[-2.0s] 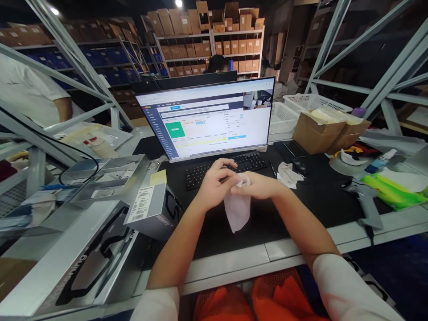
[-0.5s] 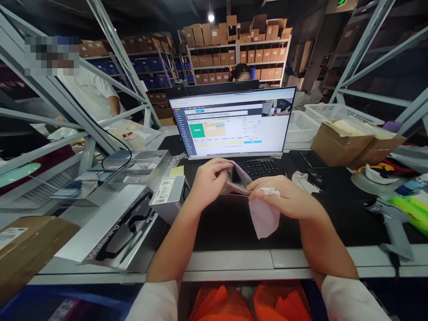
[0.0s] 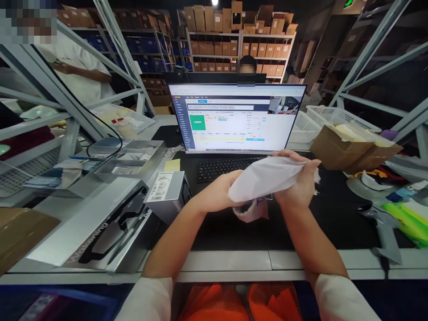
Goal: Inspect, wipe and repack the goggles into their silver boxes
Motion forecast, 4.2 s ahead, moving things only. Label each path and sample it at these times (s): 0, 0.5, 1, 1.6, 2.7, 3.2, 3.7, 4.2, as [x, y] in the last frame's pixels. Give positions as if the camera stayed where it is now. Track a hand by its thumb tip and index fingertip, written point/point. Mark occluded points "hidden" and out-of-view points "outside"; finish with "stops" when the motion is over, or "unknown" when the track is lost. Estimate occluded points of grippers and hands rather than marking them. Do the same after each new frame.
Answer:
goggles in white protective wrap: [266, 177] [266, 182] [257, 186] [256, 179] [250, 188] [242, 188] [242, 195] [248, 187]
grey drawstring pouch: [251, 210] [237, 176] [234, 180] [236, 181] [234, 193] [234, 197] [238, 197] [247, 193]
left hand: [251, 201]/[257, 179] [245, 191]/[250, 162] [234, 188]/[249, 167] [232, 181]/[247, 167] [232, 194]/[246, 164] [227, 186]/[239, 155] [228, 184]/[233, 163] [242, 182]/[233, 195]
right hand: [320, 160]/[287, 149] [297, 201]/[270, 201] [263, 189]/[247, 179] [267, 173]/[253, 173] [253, 179]/[244, 192] [247, 178]/[252, 192] [245, 182]/[253, 198] [253, 179]/[262, 193]

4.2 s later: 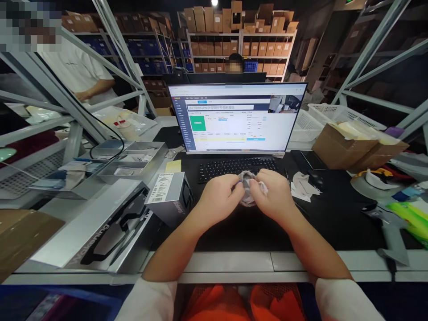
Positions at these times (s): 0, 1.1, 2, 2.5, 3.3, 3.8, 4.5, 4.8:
grey drawstring pouch: [247, 193] [238, 195] [245, 204] [253, 196] [239, 208] [292, 181] [299, 179] [273, 212]
black zippered goggle case: [261, 192] [261, 192] [261, 192] [261, 192] [257, 190] [254, 189] [250, 203] [238, 220]
left hand: [241, 183]/[232, 196] [245, 184]/[240, 179] [244, 189]/[239, 188] [239, 179]/[231, 183] [241, 171]/[234, 186] [249, 186]/[240, 189] [240, 222]/[233, 236] [231, 230]/[236, 234]
right hand: [252, 179]/[262, 193] [246, 191]/[239, 190] [255, 208]/[257, 199] [275, 172]/[285, 185] [238, 194]/[235, 189] [313, 166]/[310, 166] [323, 176]/[325, 176] [295, 190]/[295, 190]

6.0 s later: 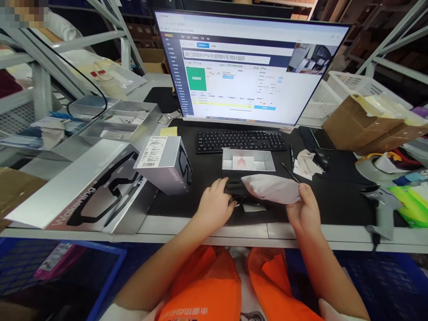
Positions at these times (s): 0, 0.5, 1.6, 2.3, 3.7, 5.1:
grey drawstring pouch: [272, 189] [285, 197] [285, 190] [265, 198] [250, 200] [249, 192]
black zippered goggle case: [246, 194] [249, 196] [251, 198] [254, 207] [250, 193] [243, 202]
left hand: [234, 201]/[233, 199] [239, 202]/[237, 197] [241, 195]/[242, 193] [244, 215]/[247, 189] [231, 202]/[237, 193] [236, 210]/[238, 193]
right hand: [301, 185]/[301, 188] [318, 192]/[316, 194] [314, 192]/[313, 194] [287, 203]/[287, 196] [278, 205]/[267, 200] [254, 216]/[249, 208]

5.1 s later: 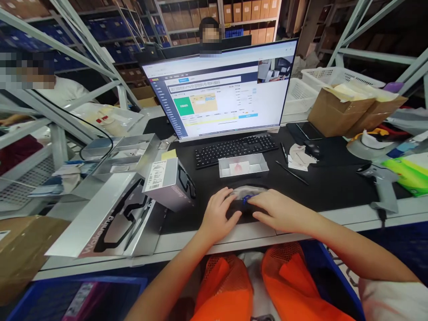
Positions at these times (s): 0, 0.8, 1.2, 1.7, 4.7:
grey drawstring pouch: [247, 193] [262, 200] hidden hidden hidden
black zippered goggle case: [245, 204] [263, 201] [266, 200] [254, 198] [232, 158]
left hand: [238, 212]/[238, 196] [258, 211]/[261, 191] [255, 216]/[260, 185] [257, 201]/[259, 196] [223, 163]/[207, 154]
right hand: [254, 214]/[249, 208] [280, 203]/[272, 196] [284, 201]/[289, 209] [248, 202]/[251, 201] unknown

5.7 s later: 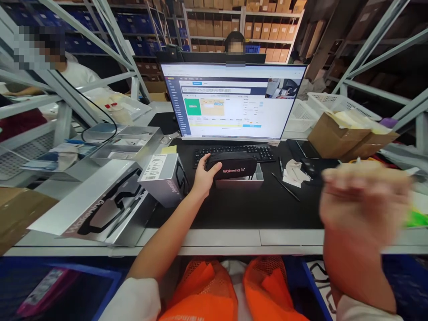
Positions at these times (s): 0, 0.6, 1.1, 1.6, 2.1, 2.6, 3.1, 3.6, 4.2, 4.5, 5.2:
black zippered goggle case: [232, 165] [243, 170] [242, 169] [250, 172] [250, 175] [241, 176] [243, 176] [260, 179] [245, 187] [244, 187] [259, 200]
silver inner box tray: [240, 179] [240, 179] [244, 183] [252, 182] [251, 184] [241, 184] [240, 187] [236, 171] [237, 194] [237, 195] [253, 207]
silver box sleeve with goggle picture: [164, 178] [164, 178] [164, 178] [164, 178] [164, 178] [164, 178] [165, 174] [206, 160] [203, 165] [204, 167] [219, 176]
left hand: [220, 163]/[210, 153] [231, 159]/[226, 163] [228, 159]/[227, 161] [246, 185]/[244, 161] [248, 188]/[248, 167] [244, 197]/[249, 183] [181, 181]/[160, 168] [185, 156]/[184, 159] [186, 160]/[177, 159] [187, 161]/[180, 161] [207, 171]/[199, 168]
right hand: [352, 183]/[344, 184] [261, 170]/[261, 163] [260, 181]/[259, 164] [272, 176]/[264, 167] [270, 171]/[266, 170] [251, 177]/[254, 164] [243, 187]/[240, 166] [253, 193]/[267, 167] [243, 199]/[247, 177] [241, 200]/[238, 177] [281, 196]/[283, 183]

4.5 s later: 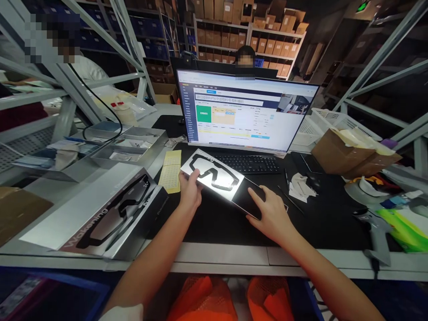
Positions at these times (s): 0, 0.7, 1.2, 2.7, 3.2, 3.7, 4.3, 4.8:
black zippered goggle case: [255, 200] [272, 216] hidden hidden hidden hidden hidden hidden
silver inner box tray: [253, 210] [267, 228] hidden hidden hidden hidden hidden hidden
silver box sleeve with goggle picture: [212, 175] [229, 186] [231, 190] [242, 188] [241, 188] [240, 186] [232, 186] [232, 186]
grey barcode scanner: [377, 235] [377, 235] [377, 235] [402, 245] [331, 228] [360, 222] hidden hidden
left hand: [198, 169]/[190, 168] [219, 182]/[209, 177] [235, 215]/[237, 206] [229, 196]/[221, 172] [230, 198]/[221, 172] [228, 209]/[227, 176] [183, 163]/[174, 160] [179, 158]/[171, 157]
right hand: [250, 214]/[249, 190] [294, 213]/[294, 198] [269, 198]/[250, 194] [384, 234]/[371, 238] [320, 235]/[324, 242] [355, 214]/[363, 225] [302, 198]/[301, 194] [302, 201]/[300, 197]

